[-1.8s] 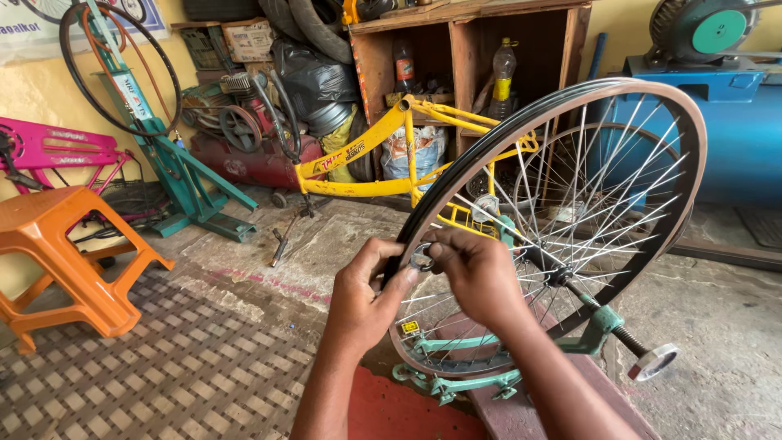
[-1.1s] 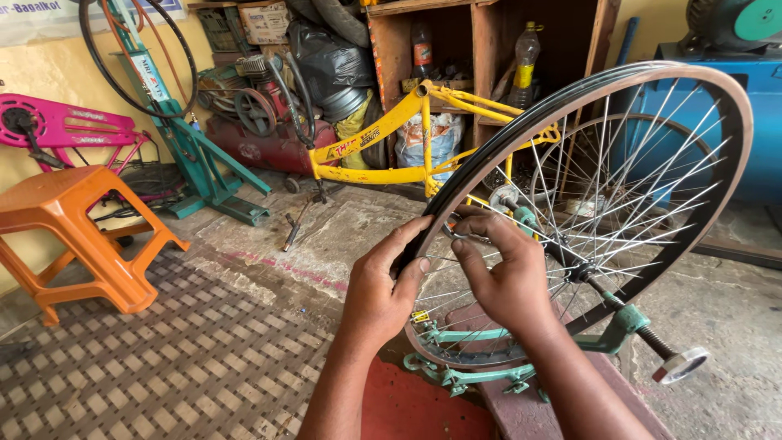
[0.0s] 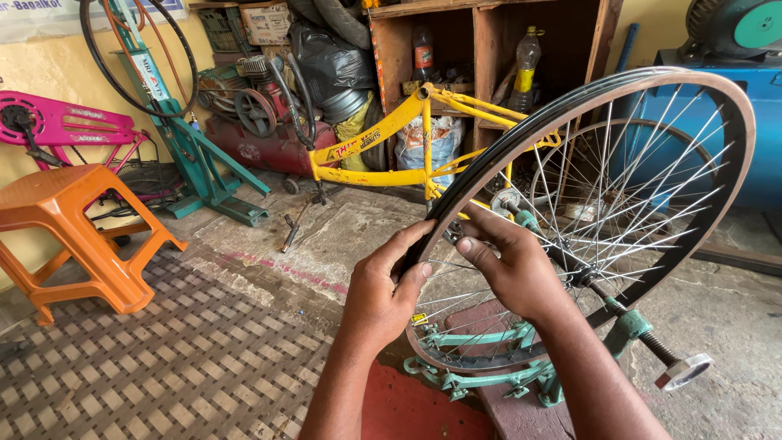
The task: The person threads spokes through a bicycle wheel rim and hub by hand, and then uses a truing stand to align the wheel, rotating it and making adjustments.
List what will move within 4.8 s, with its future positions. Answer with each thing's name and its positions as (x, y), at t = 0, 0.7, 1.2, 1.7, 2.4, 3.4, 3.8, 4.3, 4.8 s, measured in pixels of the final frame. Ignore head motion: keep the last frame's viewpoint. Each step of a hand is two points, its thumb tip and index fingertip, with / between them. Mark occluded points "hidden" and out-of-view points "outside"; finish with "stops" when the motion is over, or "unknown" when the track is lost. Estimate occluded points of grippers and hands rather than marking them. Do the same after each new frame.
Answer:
small round metal spoke wrench: (453, 232) (450, 236) (454, 234) (464, 239) (455, 229) (449, 236) (457, 235) (440, 245) (444, 249)
left hand: (429, 266)/(431, 220) (427, 264)/(432, 216) (428, 271)/(432, 226) (423, 265)/(429, 213) (424, 268)/(434, 211) (421, 273)/(432, 214) (420, 272)/(434, 214) (429, 257)/(424, 246) (429, 261)/(436, 215)
right hand: (459, 245)/(464, 204) (457, 227)/(439, 235) (443, 241)/(448, 220) (474, 244)/(476, 233) (455, 246)/(459, 230) (450, 239)/(442, 220) (446, 232)/(469, 232) (450, 238)/(450, 237) (454, 244)/(458, 239)

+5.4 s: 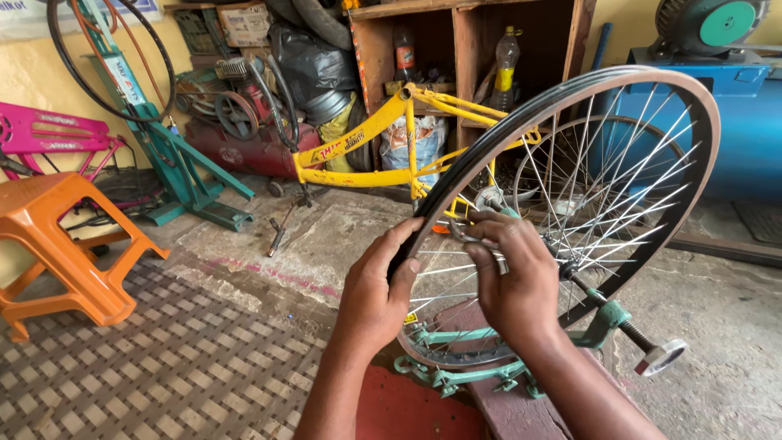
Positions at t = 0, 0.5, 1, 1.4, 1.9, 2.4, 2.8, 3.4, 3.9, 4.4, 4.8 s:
small round metal spoke wrench: (461, 231) (444, 233) (448, 230) (441, 225) (441, 233) (440, 234) (438, 226) (444, 225) (445, 229) (446, 233) (436, 238)
left hand: (415, 259)/(418, 217) (412, 262)/(417, 219) (416, 265)/(418, 220) (410, 265)/(412, 221) (414, 266)/(421, 221) (410, 265)/(416, 221) (403, 275)/(407, 232) (409, 258)/(418, 217) (414, 261)/(419, 217) (414, 263)/(419, 217) (415, 272)/(418, 227)
right hand: (468, 240)/(472, 232) (444, 246)/(449, 228) (436, 233)/(448, 196) (439, 238)/(434, 221) (445, 216)/(455, 193) (437, 246)/(447, 218) (443, 234)/(443, 219) (441, 247)/(447, 229) (443, 243)/(448, 228) (444, 245)/(445, 228) (447, 225)/(443, 218)

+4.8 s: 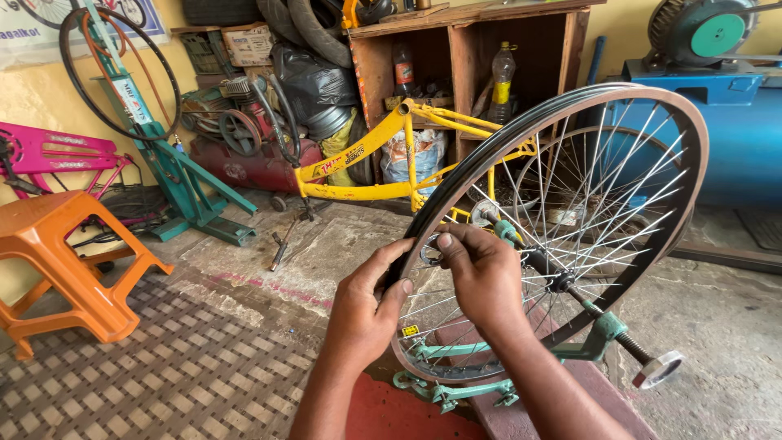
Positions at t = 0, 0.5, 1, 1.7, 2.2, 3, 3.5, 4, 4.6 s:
small round metal spoke wrench: (431, 253) (445, 241) (439, 244) (434, 246) (434, 246) (455, 241) (448, 238) (446, 244) (443, 237)
left hand: (411, 286)/(413, 242) (412, 277)/(410, 240) (411, 280)/(412, 239) (409, 281)/(409, 239) (402, 283)/(405, 238) (411, 277)/(420, 229) stops
right hand: (441, 240)/(438, 232) (455, 256)/(460, 241) (449, 254)/(443, 240) (424, 264)/(437, 226) (434, 256)/(435, 238) (448, 251)/(453, 233) (454, 250)/(451, 239) (430, 246)/(434, 216) (432, 257)/(449, 220)

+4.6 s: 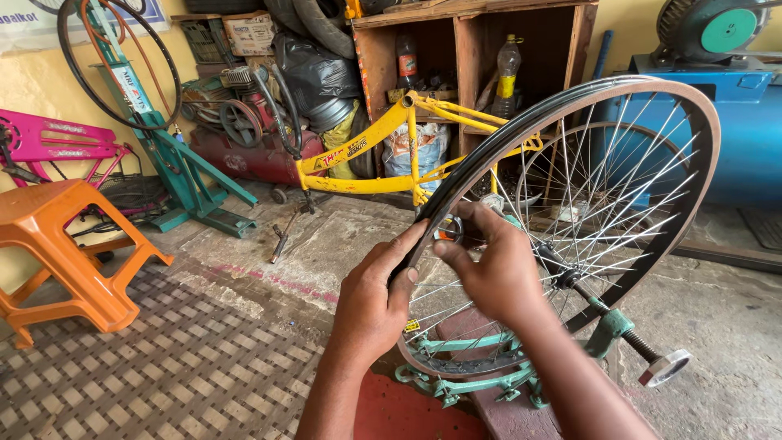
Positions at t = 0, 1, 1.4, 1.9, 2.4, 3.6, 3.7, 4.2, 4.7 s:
small round metal spoke wrench: (448, 230) (446, 236) (458, 231) (464, 225) (448, 237) stops
left hand: (413, 271)/(423, 218) (413, 278)/(420, 222) (420, 279)/(427, 224) (422, 270)/(414, 259) (422, 272)/(419, 230) stops
right hand: (438, 250)/(455, 213) (450, 243)/(458, 243) (478, 223)/(479, 217) (462, 246)/(475, 231) (452, 255)/(457, 240) (437, 255)/(454, 221) (442, 257)/(458, 221) (440, 260)/(453, 214) (435, 261)/(453, 213)

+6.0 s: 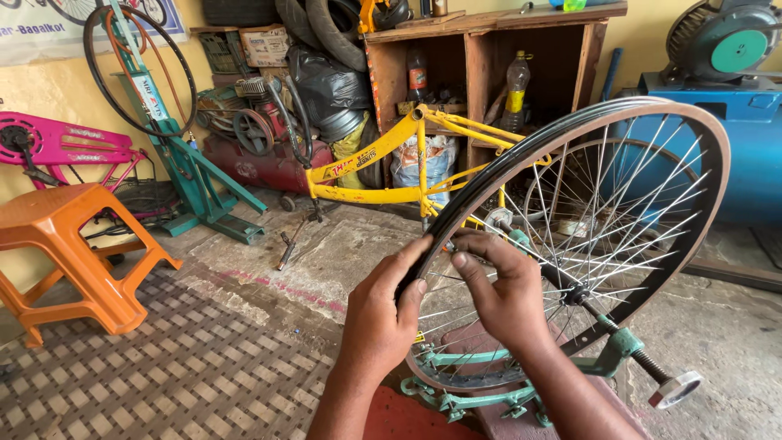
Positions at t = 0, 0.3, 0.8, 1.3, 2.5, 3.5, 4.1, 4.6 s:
left hand: (421, 281)/(427, 232) (419, 281)/(428, 234) (418, 280)/(427, 235) (414, 284)/(427, 236) (414, 286)/(416, 239) (414, 291)/(415, 254) (415, 290)/(427, 232) (416, 294)/(428, 232)
right hand: (455, 258)/(454, 247) (459, 252)/(452, 238) (446, 256)/(452, 223) (461, 236)/(439, 240) (456, 266)/(461, 253) (463, 265)/(478, 229) (450, 261)/(461, 221) (449, 263)/(466, 239)

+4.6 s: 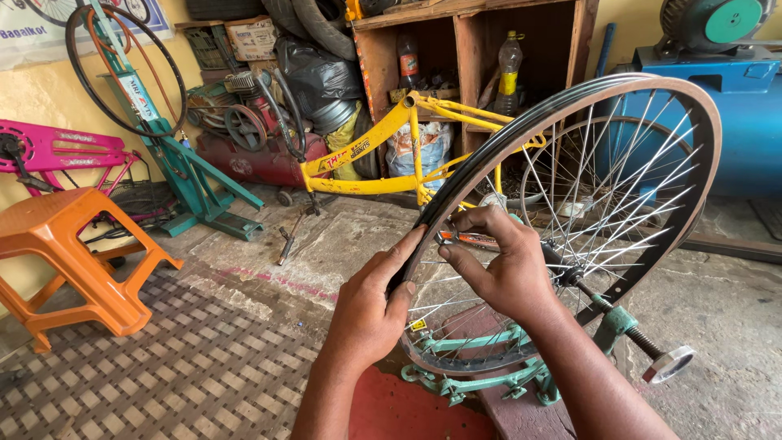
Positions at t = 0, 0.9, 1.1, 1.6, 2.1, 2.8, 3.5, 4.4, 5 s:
small round metal spoke wrench: (446, 238) (444, 236) (441, 236) (441, 238) (433, 245) (430, 278) (441, 239) (434, 244) (442, 237)
left hand: (411, 285)/(420, 222) (404, 286)/(416, 225) (407, 290)/(415, 225) (400, 294)/(416, 230) (420, 275)/(413, 218) (406, 291)/(409, 267) (411, 272)/(420, 223) (411, 272)/(418, 225) (412, 276)/(419, 229)
right hand: (444, 253)/(461, 228) (433, 236)/(443, 208) (441, 244)/(434, 227) (429, 249)/(454, 230) (442, 239)/(445, 222) (438, 295)/(438, 280) (436, 253)/(451, 225) (427, 247)/(428, 224) (432, 240)/(451, 233)

